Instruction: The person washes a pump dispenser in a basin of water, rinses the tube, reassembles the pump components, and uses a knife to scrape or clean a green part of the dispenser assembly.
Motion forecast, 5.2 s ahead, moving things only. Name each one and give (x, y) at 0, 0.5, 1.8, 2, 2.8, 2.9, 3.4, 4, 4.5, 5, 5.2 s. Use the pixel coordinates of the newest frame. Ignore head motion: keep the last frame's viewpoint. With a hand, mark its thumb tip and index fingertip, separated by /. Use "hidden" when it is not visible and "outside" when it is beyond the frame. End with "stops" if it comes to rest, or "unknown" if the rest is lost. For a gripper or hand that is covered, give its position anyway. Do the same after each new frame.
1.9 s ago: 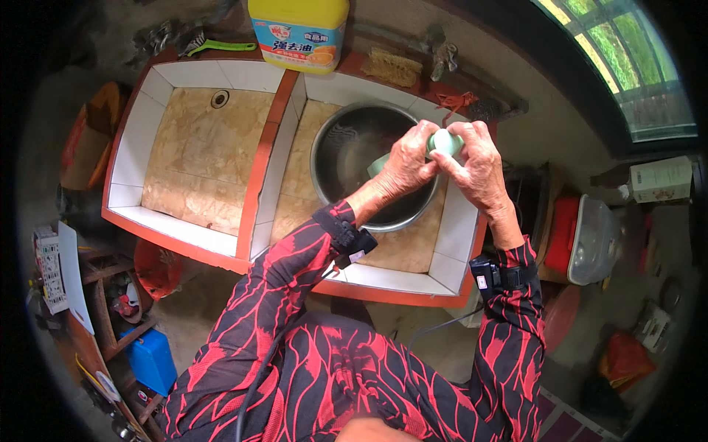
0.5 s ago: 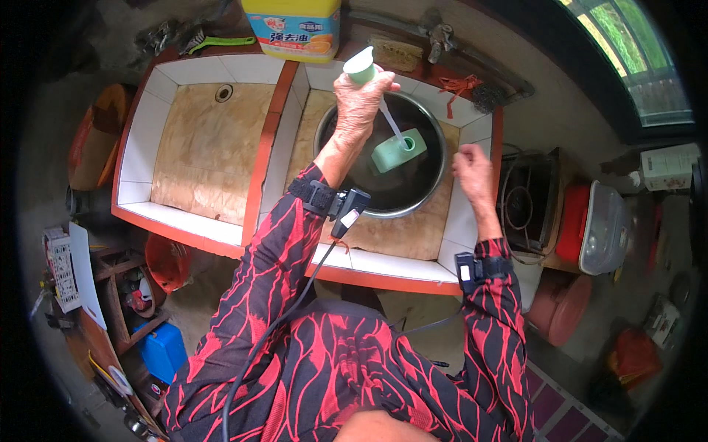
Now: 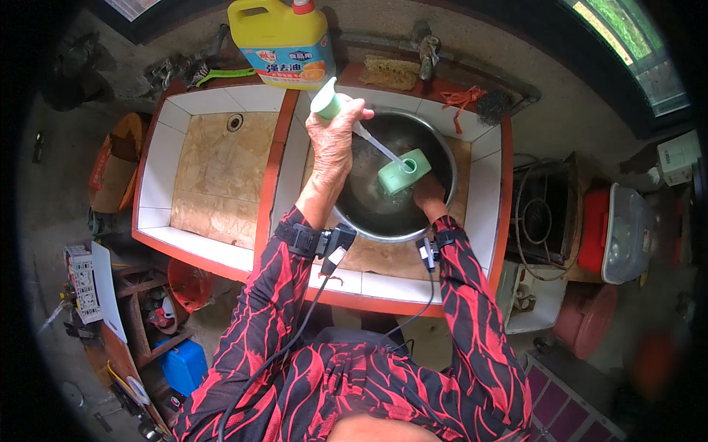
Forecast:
green dispenser pump with tube: (326, 103) (328, 97) (265, 99) (280, 100) (290, 95) (288, 97) (295, 99) (288, 129) (387, 129) (497, 231) (506, 323)
gray cleaning rag: (426, 183) (436, 189) (415, 199) (426, 186) (415, 195) (412, 195) (420, 199) (467, 227) (473, 292) (417, 379) (352, 394)
left hand: (358, 101)/(351, 101) (357, 97)/(351, 94) (292, 84)/(288, 88) (307, 85)/(302, 90) (321, 89)/(318, 88) (320, 89)/(317, 89) (323, 91)/(319, 94) (300, 111)/(301, 126) (402, 112)/(401, 131) (524, 242)/(512, 249) (534, 347)/(519, 339)
right hand: (415, 185)/(419, 172) (459, 171)/(440, 169) (416, 208)/(417, 191) (420, 194)/(421, 178) (419, 173)/(416, 182) (416, 176)/(414, 186) (423, 185)/(419, 189) (488, 216)/(473, 215) (501, 293)/(485, 284) (433, 388)/(428, 376) (371, 411)/(372, 398)

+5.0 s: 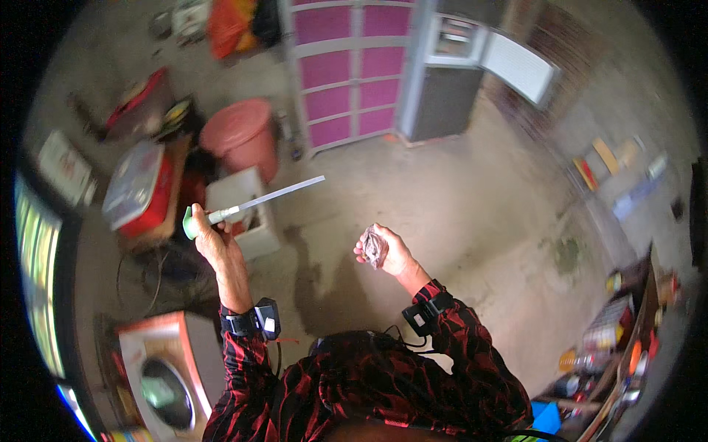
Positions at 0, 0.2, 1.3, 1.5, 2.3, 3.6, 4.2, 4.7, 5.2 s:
green dispenser pump with tube: (194, 224) (198, 207) (101, 208) (118, 218) (183, 121) (325, 143) (348, 183) (347, 148) (368, 112)
gray cleaning rag: (373, 246) (408, 300) (391, 366) (393, 337) (440, 236) (380, 174) (391, 190) (391, 194) (408, 188)
left hand: (193, 207)/(206, 212) (199, 184)/(212, 192) (93, 176)/(125, 187) (108, 188)/(135, 187) (226, 79)/(214, 98) (350, 145)/(319, 137) (359, 181)/(337, 165) (365, 153)/(337, 140) (387, 130)/(356, 107)
right hand: (377, 227)/(366, 237) (418, 275)/(404, 280) (407, 361)/(393, 351) (408, 326)/(397, 315) (450, 222)/(436, 221) (378, 168)/(370, 156) (384, 181)/(370, 157) (392, 188)/(381, 184) (409, 179)/(400, 174)

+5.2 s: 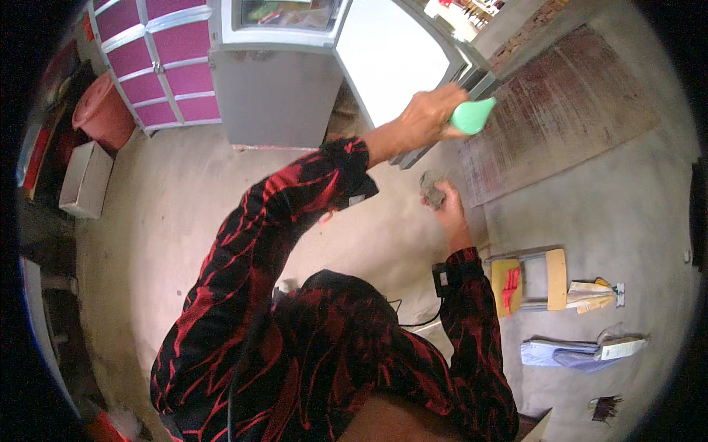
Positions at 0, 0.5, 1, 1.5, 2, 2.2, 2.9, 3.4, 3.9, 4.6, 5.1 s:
green dispenser pump with tube: (471, 116) (521, 65) (564, 32) (564, 34) (565, 31) (564, 28) (561, 82) (483, 99) (446, 162) (420, 261) (490, 253)
gray cleaning rag: (433, 189) (472, 158) (462, 135) (456, 138) (453, 137) (450, 137) (448, 139) (487, 157) (476, 158) (388, 188) (505, 190)
left hand: (473, 137)/(468, 107) (531, 90)/(517, 60) (573, 62)/(559, 28) (566, 61)/(564, 25) (572, 56)/(560, 19) (575, 57)/(562, 19) (558, 105)/(555, 73) (482, 120)/(481, 104) (435, 149)/(443, 145) (409, 250)/(423, 246) (484, 241)/(495, 235)
right hand: (439, 183)/(433, 175) (480, 150)/(473, 144) (463, 131)/(468, 125) (457, 132)/(464, 129) (452, 131)/(461, 128) (450, 131)/(459, 129) (448, 133)/(455, 129) (494, 150)/(491, 136) (495, 147)/(489, 135) (402, 182)/(390, 170) (520, 183)/(514, 172)

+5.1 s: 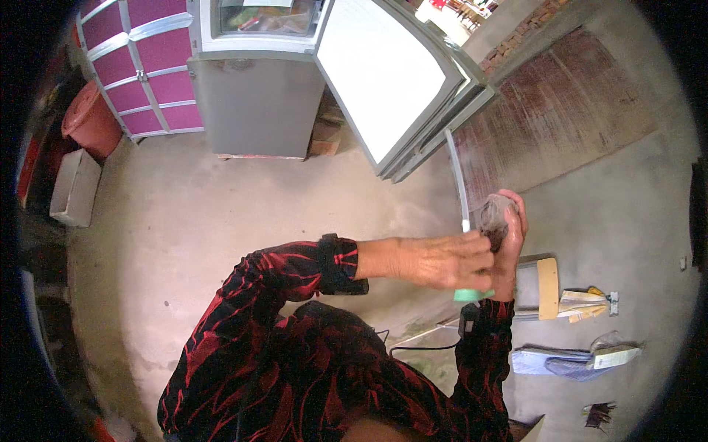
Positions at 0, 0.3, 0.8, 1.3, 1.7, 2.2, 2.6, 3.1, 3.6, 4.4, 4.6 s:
green dispenser pump with tube: (470, 294) (495, 286) (483, 248) (462, 251) (460, 268) (481, 244) (488, 252) (487, 240) (502, 243) (496, 254) (433, 217)
gray cleaning rag: (493, 218) (501, 164) (463, 159) (449, 165) (443, 164) (438, 165) (440, 165) (438, 164) (436, 162) (435, 155) (436, 155)
left hand: (465, 280)/(476, 276) (490, 277)/(501, 269) (477, 233)/(488, 229) (460, 248)/(468, 237) (461, 261)/(467, 248) (483, 243)/(488, 227) (487, 244)/(488, 235) (495, 241)/(493, 224) (511, 240)/(504, 226) (511, 229)/(504, 219) (469, 199)/(452, 186)
right hand: (510, 211)/(504, 198) (511, 155)/(511, 148) (474, 144)/(472, 132) (450, 152)/(467, 137) (443, 151)/(452, 135) (443, 153)/(448, 138) (443, 164)/(442, 152) (441, 167)/(443, 152) (437, 158)/(440, 138) (434, 155)/(444, 130) (433, 155)/(442, 127)

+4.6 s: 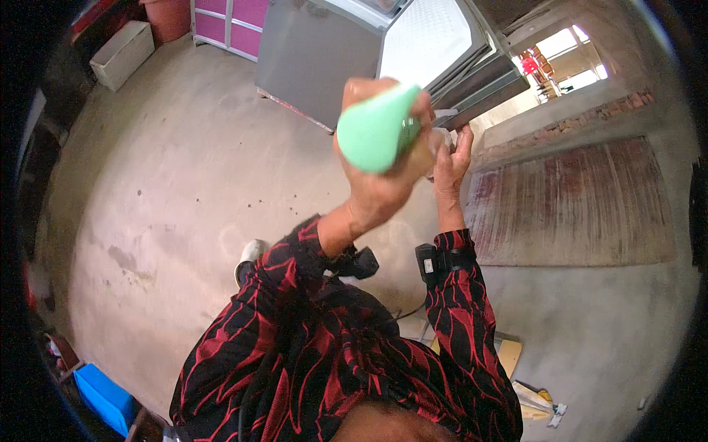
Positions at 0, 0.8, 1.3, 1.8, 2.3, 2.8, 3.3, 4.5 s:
green dispenser pump with tube: (376, 133) (416, 86) (394, 107) (387, 102) (391, 110) (419, 127) (461, 209) (296, 267)
gray cleaning rag: (441, 143) (439, 152) (438, 158) (437, 168) (439, 175) (456, 190) hidden (336, 267)
left hand: (436, 138)/(412, 96) (459, 106)/(449, 72) (412, 120)/(406, 100) (411, 113)/(399, 97) (412, 120)/(401, 104) (428, 144)/(426, 126) (455, 195)/(464, 194) (275, 268)/(275, 262)
right hand: (438, 138)/(460, 117) (436, 140)/(459, 119) (442, 145)/(460, 127) (443, 155)/(454, 141) (446, 162)/(455, 151) (470, 178)/(468, 175) (445, 174)/(434, 166) (305, 282)/(291, 277)

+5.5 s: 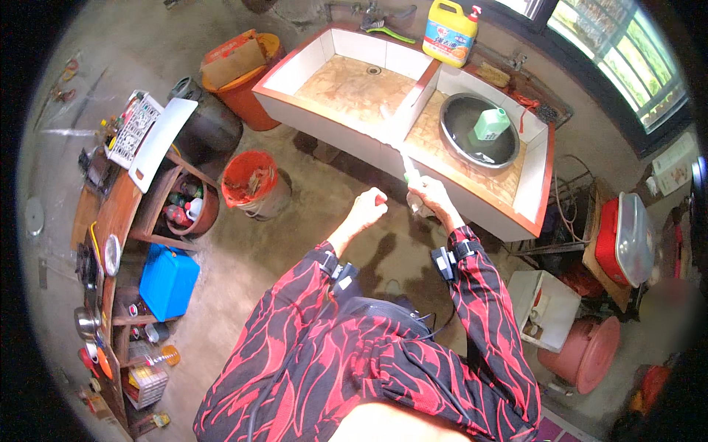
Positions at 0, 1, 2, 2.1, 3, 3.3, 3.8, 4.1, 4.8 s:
green dispenser pump with tube: (413, 177) (425, 194) (418, 178) (419, 178) (424, 176) (430, 173) (428, 161) (428, 161) (420, 141)
gray cleaning rag: (416, 201) (438, 216) (420, 203) (425, 205) (430, 212) (428, 207) (432, 207) (449, 198) (441, 170)
left hand: (386, 206)/(382, 198) (425, 188)/(422, 198) (415, 168)/(412, 175) (415, 167)/(413, 174) (413, 168)/(412, 175) (411, 164)/(410, 171) (412, 172)/(405, 178) (425, 183)/(421, 180) (412, 145)/(421, 129)
right hand: (409, 188)/(413, 187) (435, 200)/(453, 187) (419, 180)/(434, 181) (427, 185)/(440, 184) (433, 194)/(437, 197) (431, 187)/(436, 192) (439, 192)/(440, 193) (456, 188)/(455, 187) (449, 156)/(453, 152)

